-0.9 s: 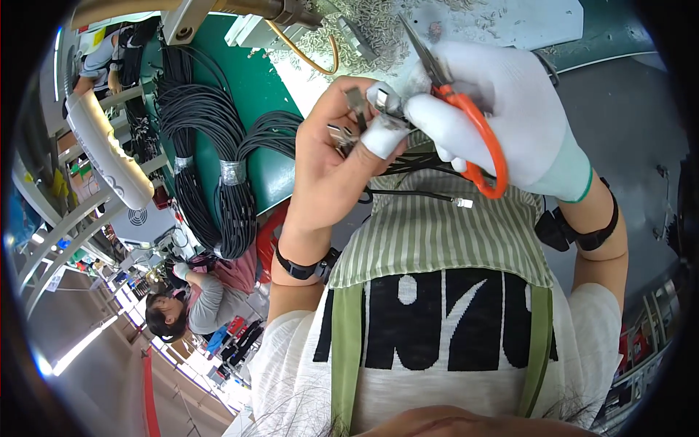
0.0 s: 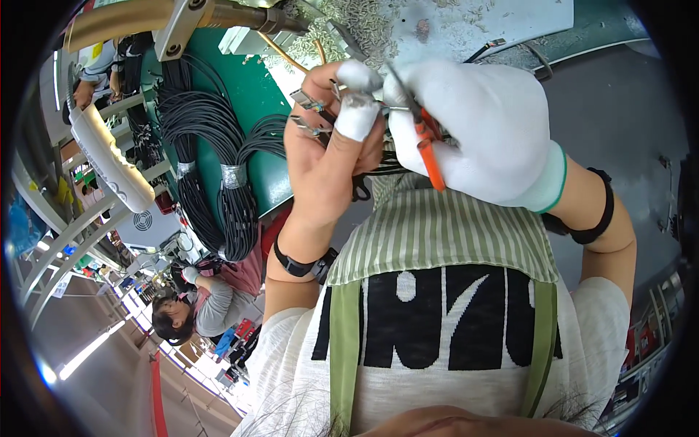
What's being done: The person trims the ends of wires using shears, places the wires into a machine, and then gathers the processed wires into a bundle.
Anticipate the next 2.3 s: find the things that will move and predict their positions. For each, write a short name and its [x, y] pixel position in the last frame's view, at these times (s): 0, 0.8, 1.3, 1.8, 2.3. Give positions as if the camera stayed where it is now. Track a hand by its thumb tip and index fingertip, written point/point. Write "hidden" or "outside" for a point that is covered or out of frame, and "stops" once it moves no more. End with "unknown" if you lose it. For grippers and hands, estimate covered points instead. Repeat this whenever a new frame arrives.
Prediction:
orange-handled shears: [422, 129] [425, 142] [410, 133] [402, 56] [405, 36]
bunch of black cables with metal connectors: [349, 147] [349, 154] [346, 148] [331, 160] [334, 148]
left hand: [363, 143]/[359, 103] [381, 125]/[370, 106] [368, 112]/[346, 95] [327, 77]/[329, 81] [341, 55]/[335, 63]
right hand: [403, 129]/[396, 80] [407, 145]/[407, 126] [398, 126]/[398, 115] [389, 54]/[397, 61] [352, 29]/[380, 54]

